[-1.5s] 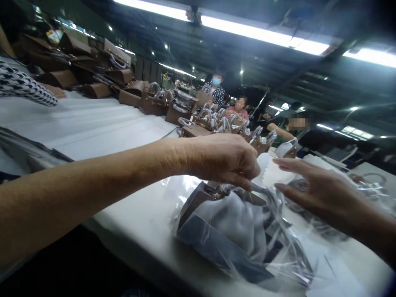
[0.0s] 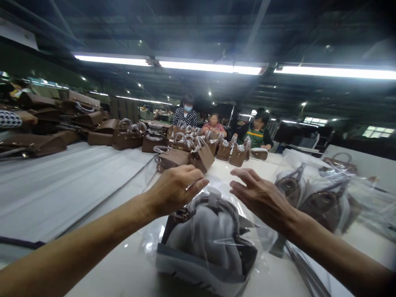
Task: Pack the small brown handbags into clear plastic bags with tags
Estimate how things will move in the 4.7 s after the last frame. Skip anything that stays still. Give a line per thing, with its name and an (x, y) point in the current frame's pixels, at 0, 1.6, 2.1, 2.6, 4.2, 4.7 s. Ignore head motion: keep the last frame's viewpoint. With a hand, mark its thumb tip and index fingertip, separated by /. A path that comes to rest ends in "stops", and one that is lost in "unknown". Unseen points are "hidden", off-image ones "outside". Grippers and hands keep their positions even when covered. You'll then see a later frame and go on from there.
brown handbag packed in a clear printed plastic bag: (207, 243) (198, 251) (195, 258) (222, 245) outside (299, 213)
clear plastic bag with black lettering: hidden hidden (181, 188) (181, 188) (181, 188) (211, 212)
right hand: (237, 192)/(233, 194) (217, 204)/(210, 206) (211, 209)/(207, 215) (213, 175)/(202, 157) outside unknown

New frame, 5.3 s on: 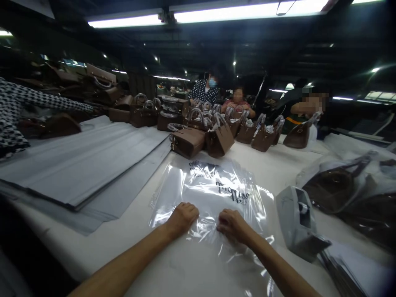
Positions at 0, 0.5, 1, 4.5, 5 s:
clear plastic bag with black lettering: (210, 210) (198, 203) (195, 206) (211, 203) (220, 212)
left hand: (197, 215)/(195, 219) (190, 222)/(190, 215) (195, 230)/(192, 235) (208, 205)/(207, 203) (214, 232)/(213, 231)
right hand: (218, 227)/(221, 224) (215, 235)/(215, 241) (215, 229)/(217, 237) unknown

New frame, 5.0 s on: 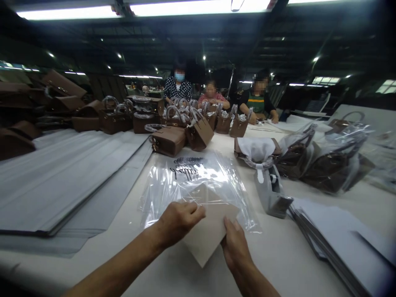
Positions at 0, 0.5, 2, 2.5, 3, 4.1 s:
clear plastic bag with black lettering: (195, 190) (198, 183) (187, 192) (184, 194) (181, 195) (159, 210)
tan cardboard card: (207, 227) (207, 255) (185, 175) stops
brown handbag with white protective wrap: (257, 152) (257, 152) (257, 152) (250, 141) (230, 138) (274, 227)
left hand: (201, 215)/(201, 215) (181, 185)/(180, 186) (188, 213)/(191, 216) unknown
right hand: (222, 213)/(221, 208) (235, 228)/(234, 230) (249, 167)/(249, 156) (255, 121)/(259, 123) (249, 88)/(256, 97) unknown

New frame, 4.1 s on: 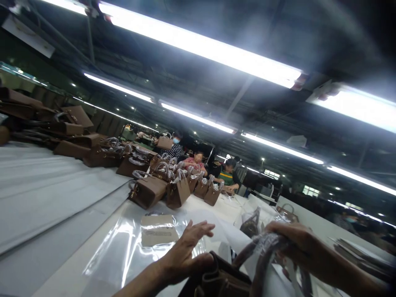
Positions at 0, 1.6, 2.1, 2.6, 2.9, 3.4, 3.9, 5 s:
brown handbag with white protective wrap: (226, 282) hidden hidden (191, 293) (190, 295) (196, 295) outside (186, 296)
left hand: (213, 259)/(216, 228) (166, 242)/(185, 253) (171, 267)/(194, 269) outside outside (186, 264)/(190, 233) (195, 271)/(194, 273) (210, 296)/outside

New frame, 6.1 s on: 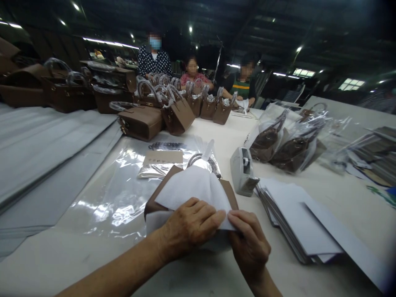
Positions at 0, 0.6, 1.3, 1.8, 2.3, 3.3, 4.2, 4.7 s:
brown handbag with white protective wrap: (192, 203) (189, 204) (188, 204) (188, 206) (187, 204) (186, 204) (179, 218) (188, 218)
piece of clear tape: hidden hidden hidden (250, 171) (251, 187) (218, 238) hidden hidden
left hand: (215, 226)/(222, 220) (216, 230)/(215, 228) (214, 240)/(222, 231) (211, 237)/(220, 229) (210, 234)/(214, 232) (211, 241)/(215, 238) (199, 275)/(209, 269) (148, 225)/(150, 225)
right hand: (235, 229)/(230, 220) (234, 230)/(229, 215) (235, 218)/(235, 207) (252, 166)/(252, 170) (251, 187)/(255, 193) (214, 246)/(222, 236) (167, 210)/(169, 188) (163, 203)/(164, 195)

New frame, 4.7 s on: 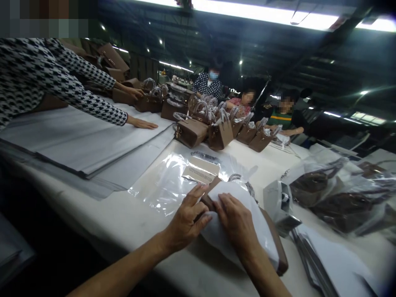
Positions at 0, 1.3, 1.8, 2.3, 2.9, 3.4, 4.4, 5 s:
brown handbag with white protective wrap: (241, 223) (240, 215) (239, 216) (238, 213) (234, 212) (234, 212) (228, 200) (231, 205)
piece of clear tape: hidden hidden (293, 211) (286, 227) (214, 206) (207, 213) (210, 211) hidden
left hand: (209, 214)/(208, 215) (208, 205)/(215, 204) (206, 204)/(214, 205) (207, 203)/(214, 203) (207, 207)/(216, 198) (207, 208)/(217, 207) (201, 211)/(210, 214) (212, 210)/(212, 211)
right hand: (219, 203)/(217, 197) (218, 220)/(212, 211) (297, 205)/(295, 208) (288, 228)/(294, 235) (219, 206)/(215, 210) (220, 214)/(216, 217) (216, 196)/(216, 201) (219, 218)/(218, 221)

